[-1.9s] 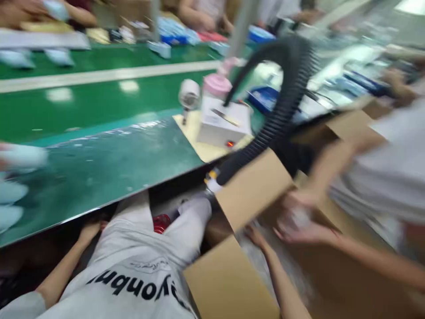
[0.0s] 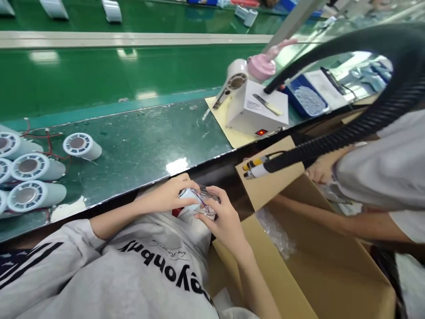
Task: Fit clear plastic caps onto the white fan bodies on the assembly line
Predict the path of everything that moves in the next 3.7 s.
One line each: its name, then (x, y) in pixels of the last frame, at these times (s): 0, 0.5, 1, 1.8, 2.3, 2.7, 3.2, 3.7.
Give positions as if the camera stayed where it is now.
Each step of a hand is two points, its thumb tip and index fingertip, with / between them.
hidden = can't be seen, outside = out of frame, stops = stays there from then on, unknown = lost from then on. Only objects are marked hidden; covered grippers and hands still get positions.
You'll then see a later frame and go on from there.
white cylindrical fan body: (191, 200) (202, 212) (206, 213) (208, 220) (208, 219) (208, 217) (211, 215) (206, 220)
clear plastic cap: (207, 205) (215, 217) (221, 220) (223, 224) (223, 225) (223, 221) (219, 218) (215, 225)
left hand: (198, 203)/(199, 197) (203, 230)/(210, 199) (205, 236)/(216, 198) (203, 242)/(221, 207) (203, 242)/(222, 206) (205, 238)/(220, 206) (208, 236)/(216, 196) (200, 235)/(213, 200)
right hand: (200, 205)/(198, 206) (215, 221)/(213, 217) (212, 229)/(215, 212) (224, 224)/(218, 209) (231, 211)/(214, 213) (227, 202)/(202, 220) (216, 230)/(215, 207) (214, 232)/(208, 208)

